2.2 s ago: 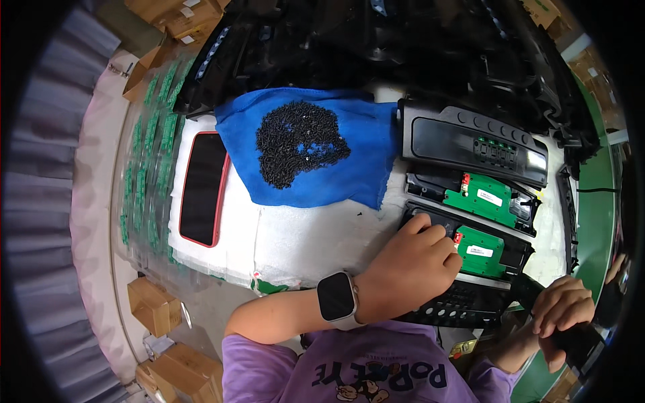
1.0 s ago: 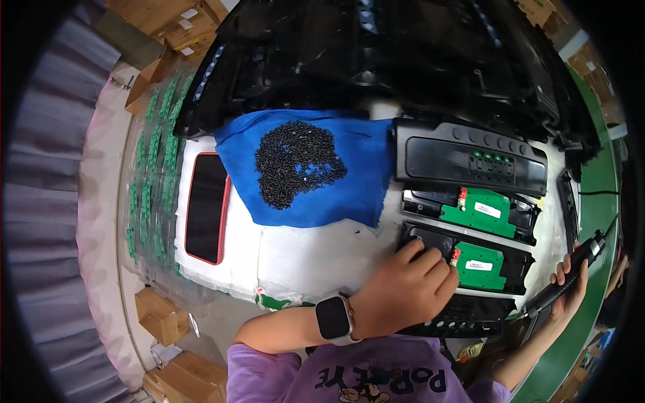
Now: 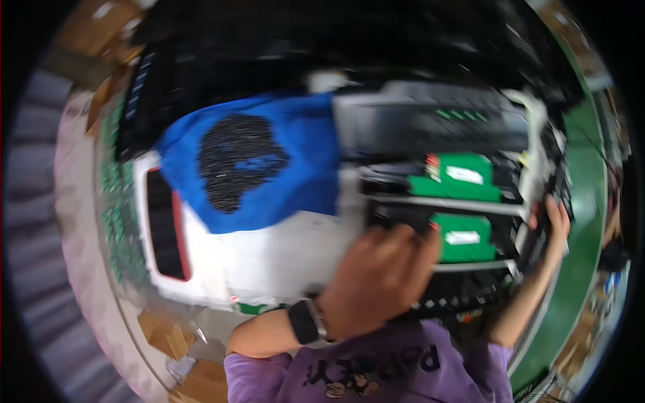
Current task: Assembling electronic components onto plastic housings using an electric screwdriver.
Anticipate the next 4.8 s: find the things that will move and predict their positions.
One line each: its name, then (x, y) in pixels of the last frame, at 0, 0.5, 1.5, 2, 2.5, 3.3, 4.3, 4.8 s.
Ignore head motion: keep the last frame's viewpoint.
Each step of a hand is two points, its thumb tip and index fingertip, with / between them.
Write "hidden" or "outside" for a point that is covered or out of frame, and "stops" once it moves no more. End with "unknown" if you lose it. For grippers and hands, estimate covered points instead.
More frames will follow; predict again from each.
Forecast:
black electric screwdriver: (544, 222) (540, 209) stops
black housing with green circuit board fitted: (448, 236) (443, 235) (459, 191) (456, 167) stops
black plastic panel housing: (443, 292) (443, 292) (443, 292) (443, 292) (449, 244) (447, 219) (465, 231) (442, 223)
left hand: (415, 273)/(428, 238) (402, 262)/(418, 218) (431, 232)/(427, 224) (425, 257)/(434, 237) (428, 281)/(448, 250) (428, 256)/(442, 224) (422, 273)/(427, 256) (415, 269)/(421, 245)
right hand: (551, 194)/(546, 194) (576, 233)/(578, 223) unknown

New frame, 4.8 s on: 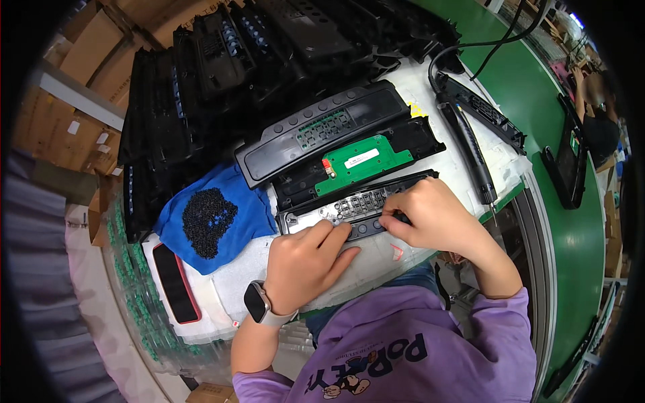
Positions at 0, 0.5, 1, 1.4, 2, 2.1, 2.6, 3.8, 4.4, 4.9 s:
black plastic panel housing: hidden hidden (209, 45) (216, 47) (308, 65) (280, 40) (114, 14) (374, 257) stops
left hand: (351, 251)/(343, 229) (342, 238)/(335, 227) (238, 43)/(218, 50) (212, 38)/(202, 42) (244, 182)/(243, 182) (233, 168)/(229, 167) (111, 136)/(109, 126) (311, 302)/(299, 292) (156, 344)/(151, 350) (159, 349)/(155, 354)
right hand: (390, 221)/(395, 214) (392, 239)/(396, 228) (389, 227)/(393, 218) (391, 226)/(393, 213) (394, 215)/(398, 190) (372, 225)/(373, 198) (226, 140)/(224, 122) (395, 274)/(395, 272) (288, 319)/(277, 320) (285, 311)/(276, 309)

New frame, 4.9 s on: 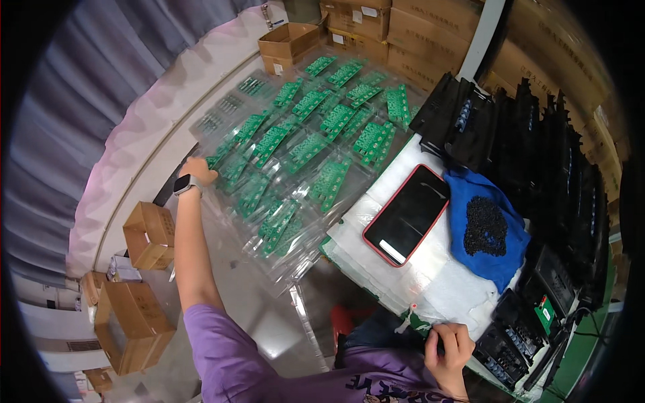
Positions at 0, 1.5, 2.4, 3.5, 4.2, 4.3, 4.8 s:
green circuit board with red connector: hidden (480, 318) (513, 336) (512, 333) (521, 337) stops
green circuit board with red connector: hidden (483, 315) (530, 305) (526, 313) (538, 323) (552, 332) (506, 365)
left hand: (213, 172)/(200, 167) (483, 324)/(488, 302) (536, 308)/(530, 303) (533, 312)/(526, 317) (546, 327)/(538, 319) (558, 339)/(552, 321) (470, 376)/(510, 354)
right hand: (436, 334)/(438, 328) (490, 363)/(514, 335) (524, 349)/(532, 333) (524, 348)/(528, 346) (525, 351)/(535, 342) (534, 351)/(546, 340) (514, 367)/(518, 357)

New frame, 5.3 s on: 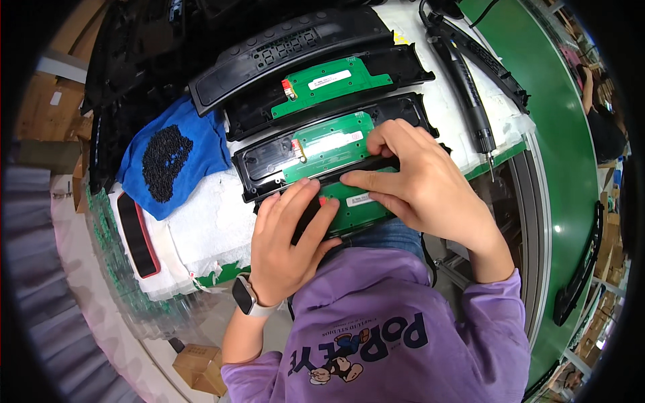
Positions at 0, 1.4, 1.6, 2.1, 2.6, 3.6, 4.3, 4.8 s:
black electric screwdriver: (464, 95) (460, 85) (471, 88) hidden hidden outside outside (282, 25)
pinch of small black screws: hidden (160, 147) (157, 149) (265, 86) (267, 108) (275, 117) hidden hidden
left hand: (334, 240)/(332, 202) (149, 142)/(158, 141) (142, 144)/(148, 142) (252, 80)/(269, 77) (257, 107)/(278, 106) (263, 108)/(278, 108) (244, 107)/(270, 115) (248, 112)/(257, 103)
right hand: (384, 193)/(364, 173) (452, 89)/(466, 81) (464, 91)/(469, 75) unknown

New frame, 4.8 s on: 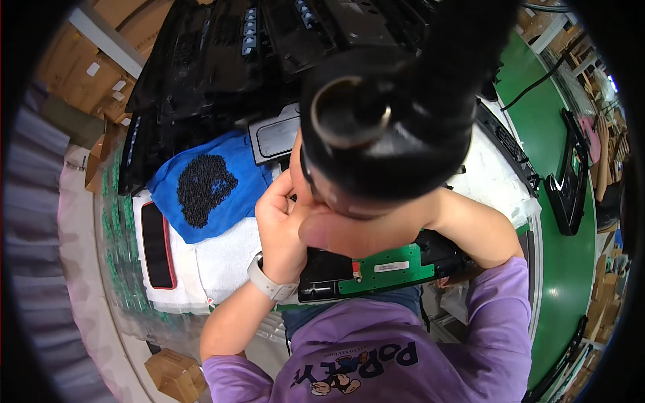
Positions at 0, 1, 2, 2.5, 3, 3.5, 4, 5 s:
black electric screwdriver: (381, 136) (481, 109) (466, 144) (456, 123) (512, 179) (497, 190) (521, 184) (514, 171)
pinch of small black screws: hidden (343, 195) (333, 202) (328, 205) (323, 201) (341, 215) (357, 200) (364, 221)
left hand: (313, 181)/(320, 172) (335, 194)/(339, 189) (337, 184)/(348, 196) (350, 210)/(354, 198) (313, 178)/(341, 170) (334, 188)/(364, 184) (351, 200)/(360, 201) (359, 220)/(365, 226)
right hand: (311, 241)/(293, 180) (534, 58)/(476, 47) (379, 192)/(393, 157) (389, 196)/(380, 148) (584, 223)/(529, 131) (563, 252)/(516, 163) (595, 215)/(562, 151) (580, 169)/(532, 121)

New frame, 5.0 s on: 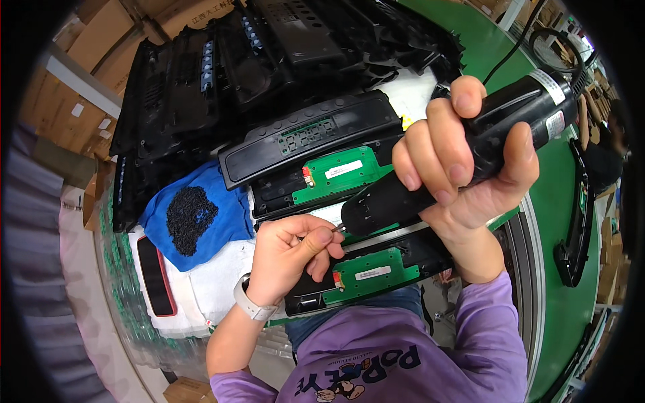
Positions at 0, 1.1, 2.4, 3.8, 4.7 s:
black electric screwdriver: (459, 156) (444, 108) (471, 165) (446, 183) (470, 168)
pinch of small black screws: (334, 231) (304, 245) (334, 231) hidden (333, 228)
left hand: (328, 231)/(336, 236) (296, 204)/(318, 209) (331, 230)/(331, 232) (295, 198)/(314, 208) (331, 228)/(327, 228)
right hand: (542, 136)/(470, 97) (392, 132)/(378, 112) (557, 162)/(495, 120) (363, 244)/(371, 208) (554, 155)/(497, 116)

